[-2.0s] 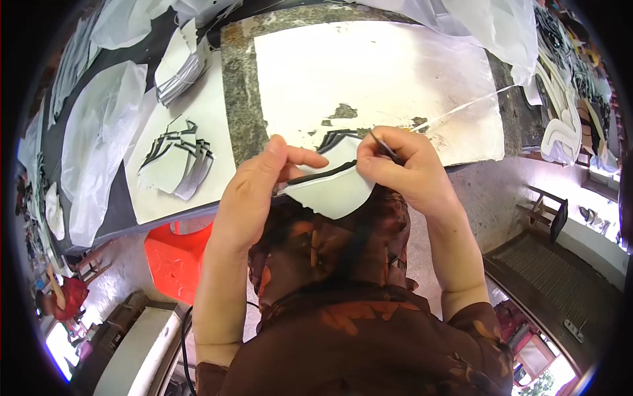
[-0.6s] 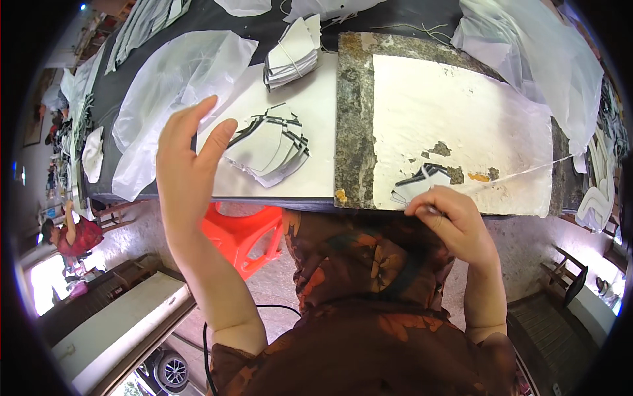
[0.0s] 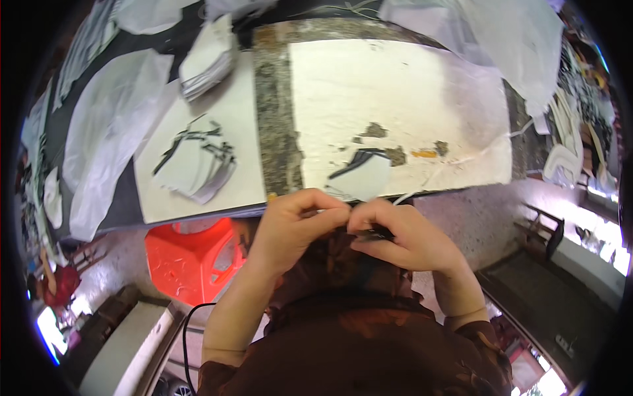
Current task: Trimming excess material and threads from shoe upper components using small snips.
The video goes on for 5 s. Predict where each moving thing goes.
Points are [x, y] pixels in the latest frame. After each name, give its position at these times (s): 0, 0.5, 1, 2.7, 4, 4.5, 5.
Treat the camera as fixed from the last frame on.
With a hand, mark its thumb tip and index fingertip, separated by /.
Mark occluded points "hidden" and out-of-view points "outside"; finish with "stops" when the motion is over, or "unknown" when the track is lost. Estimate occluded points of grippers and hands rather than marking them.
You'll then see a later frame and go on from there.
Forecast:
small black thread snips: [376, 233] [395, 181] [360, 172] [366, 163] [382, 155] [387, 153] [392, 151]
gray shoe upper piece with black edge: [362, 178] [362, 178] [362, 178] [356, 187] [367, 184] [370, 184] [374, 183]
long thin white tape strip: [465, 162] [480, 152] [467, 145] [470, 145] [479, 135] stops
left hand: [344, 215]/[345, 215] [342, 214]/[346, 196] [338, 215]/[347, 193] [342, 209]/[344, 191] [348, 200]/[350, 178] [347, 202]/[356, 178] [348, 205]/[364, 174]
right hand: [361, 250]/[350, 237] [370, 188]/[377, 183] [353, 179]/[362, 174] [358, 170]/[367, 165] [373, 162]/[384, 157] unknown

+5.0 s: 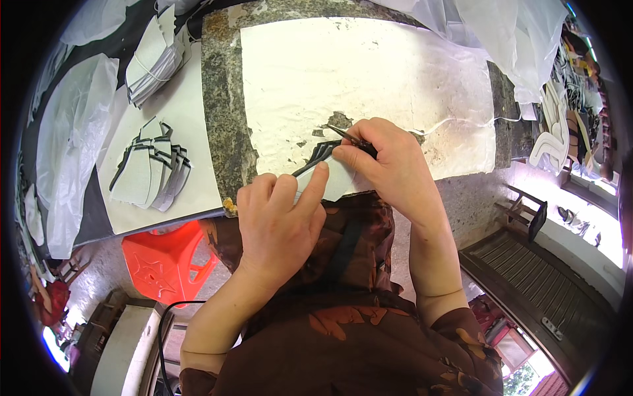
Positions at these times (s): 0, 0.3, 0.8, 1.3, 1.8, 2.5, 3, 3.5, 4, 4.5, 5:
small black thread snips: [356, 141] [355, 137] [351, 130] [376, 140] [365, 156] [368, 165] [406, 146] [387, 158] [357, 182] [351, 185] [346, 179]
gray shoe upper piece with black edge: [335, 179] [336, 178] [338, 177] [326, 171] [317, 182] [317, 188] [340, 183] [326, 194] [296, 205] [314, 210] [322, 212]
long thin white tape strip: [463, 120] [462, 119] [465, 119] [469, 120] [468, 122] [472, 116] [480, 121] [476, 127] [470, 125] stops
left hand: [309, 203]/[325, 169] [310, 202]/[328, 164] [309, 197]/[330, 162] [309, 191]/[299, 156] [307, 198]/[301, 166] [318, 145]/[303, 155] [289, 166]/[302, 158] [292, 190]/[293, 184] [306, 186]/[307, 176] [320, 195]/[326, 176] [331, 194]/[335, 174]
right hand: [342, 151]/[355, 144] [342, 148]/[354, 141] [340, 142]/[356, 136] [353, 160]/[353, 143] [345, 169]/[347, 154] [346, 176]/[350, 162] [370, 162]/[377, 151] [354, 176]/[363, 165] [365, 183]/[344, 171] [359, 189]/[343, 167] [348, 192]/[347, 169]

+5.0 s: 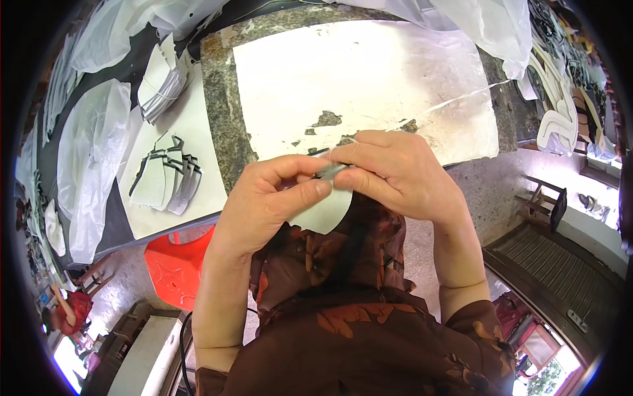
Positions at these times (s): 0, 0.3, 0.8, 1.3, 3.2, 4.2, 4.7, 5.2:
small black thread snips: [336, 170] [363, 153] [365, 145] [357, 160] [323, 160] [306, 163] [315, 154] [321, 149]
gray shoe upper piece with black edge: [323, 207] [323, 204] [325, 196] [176, 193] [162, 189] stops
long thin white tape strip: [451, 101] [454, 98] [448, 105] [441, 116] [432, 105] [428, 106] [431, 105] [434, 103]
left hand: [325, 186]/[329, 168] [324, 188]/[324, 168] [257, 138]/[300, 171] [153, 199]/[159, 194] [298, 209]/[299, 187] [295, 212]/[300, 188] [298, 205]/[300, 186] [295, 204]/[300, 177]
right hand: [338, 182]/[338, 162] [347, 163]/[341, 157] [345, 162]/[349, 166] [337, 172]/[330, 175] [312, 166]/[314, 161] [306, 172]/[309, 160] [312, 160]/[322, 157] [315, 159]/[328, 153]

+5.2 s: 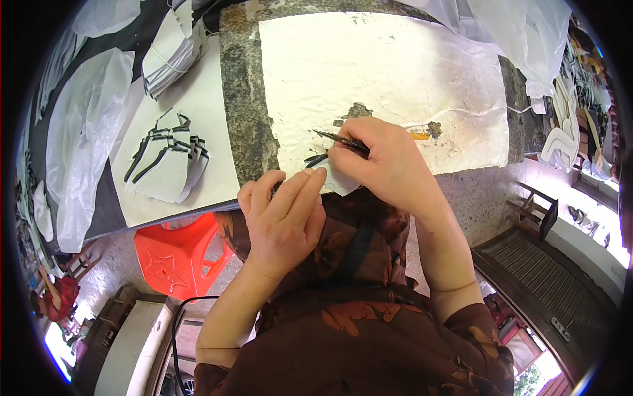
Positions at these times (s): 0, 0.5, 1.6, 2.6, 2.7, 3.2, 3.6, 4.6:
small black thread snips: [345, 143] [341, 142] [366, 125] [367, 119] [367, 119] [376, 130] [368, 149] [362, 134]
gray shoe upper piece with black edge: [337, 178] [337, 179] [350, 169] stops
long thin white tape strip: [465, 112] [465, 112] [475, 107] stops
left hand: [311, 197]/[320, 170] [321, 194]/[322, 167] [325, 186]/[334, 161] [327, 185]/[343, 150] [326, 184]/[343, 150] [324, 187]/[338, 160] stops
right hand: [339, 152]/[351, 147] [339, 148]/[350, 145] [357, 138]/[372, 134] [357, 130]/[371, 126] [356, 130]/[370, 125] [359, 134]/[368, 127] [368, 151]/[369, 140] [363, 140]/[362, 123]

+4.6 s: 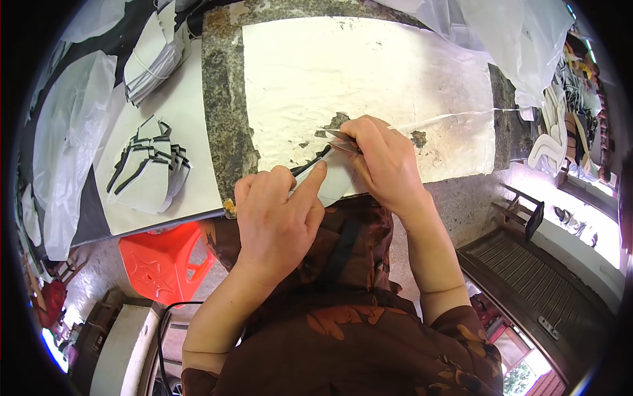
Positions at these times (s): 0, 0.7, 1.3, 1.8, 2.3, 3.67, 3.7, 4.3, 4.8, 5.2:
small black thread snips: [345, 143] [339, 133] [372, 147] [384, 149] [362, 184] [371, 175] [372, 174] [406, 165] [403, 164] [403, 160]
gray shoe upper piece with black edge: [334, 178] [337, 179] [331, 177] [325, 182] [317, 208] [346, 213] [345, 213] [349, 207] [341, 207] [338, 204]
long thin white tape strip: [463, 112] [464, 111] [479, 115] [481, 122] [486, 128] [485, 133] [486, 133] [486, 138] [476, 135] [473, 132]
left hand: [307, 197]/[322, 169] [310, 191]/[327, 156] [319, 191]/[313, 158] [322, 190]/[321, 161] [324, 189]/[318, 190] [356, 195]/[359, 181] [355, 195]/[359, 181] [302, 138]/[327, 180] [274, 176]/[296, 177] [281, 210]/[288, 191]
right hand: [346, 149]/[345, 132] [339, 144]/[347, 133] [355, 156]/[359, 142] [353, 163]/[355, 152] [380, 177]/[358, 162] [374, 188]/[372, 170] [374, 186]/[372, 169] [375, 176]/[381, 181] [363, 178]/[370, 182] [367, 172]/[373, 179]

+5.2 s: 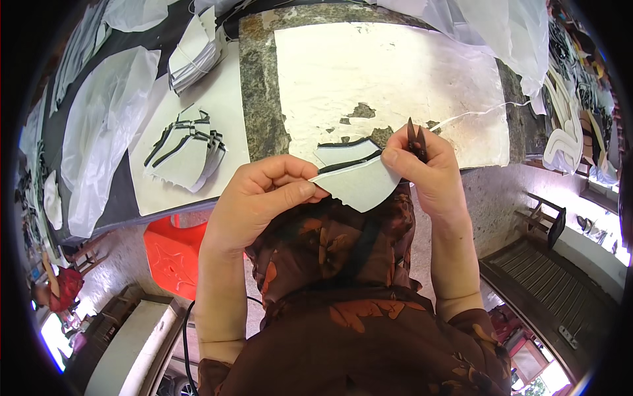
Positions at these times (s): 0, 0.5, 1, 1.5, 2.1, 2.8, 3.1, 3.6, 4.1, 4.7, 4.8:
small black thread snips: [416, 143] [408, 149] [401, 181] [398, 217] [396, 195] [397, 165] [372, 171] [371, 165] [385, 159] [374, 155] [373, 155]
gray shoe upper piece with black edge: [359, 183] [355, 182] [341, 177] [347, 176] [342, 179] [345, 179] [324, 184] [326, 185] [328, 181] [325, 175] [326, 176]
long thin white tape strip: [477, 113] [480, 113] [473, 126] [476, 135] [473, 125] [472, 123] [460, 125] [465, 124] [464, 118] stops
left hand: [307, 188]/[314, 173] [319, 185]/[329, 157] [310, 178]/[301, 159] [308, 188]/[294, 178] [304, 195]/[299, 184] [308, 176]/[306, 165] [282, 171]/[282, 166] [281, 168]/[282, 170] [278, 168]/[286, 169] [295, 171]/[292, 165] [298, 170]/[293, 160]
right hand: [385, 153]/[391, 161] [375, 157]/[381, 164] [363, 185]/[373, 177] [375, 201]/[375, 199] [368, 190]/[373, 186] [366, 175]/[369, 167] [343, 181]/[348, 173] [344, 180]/[346, 170] [351, 171]/[352, 163] [342, 166]/[350, 159] [349, 164]/[354, 151]

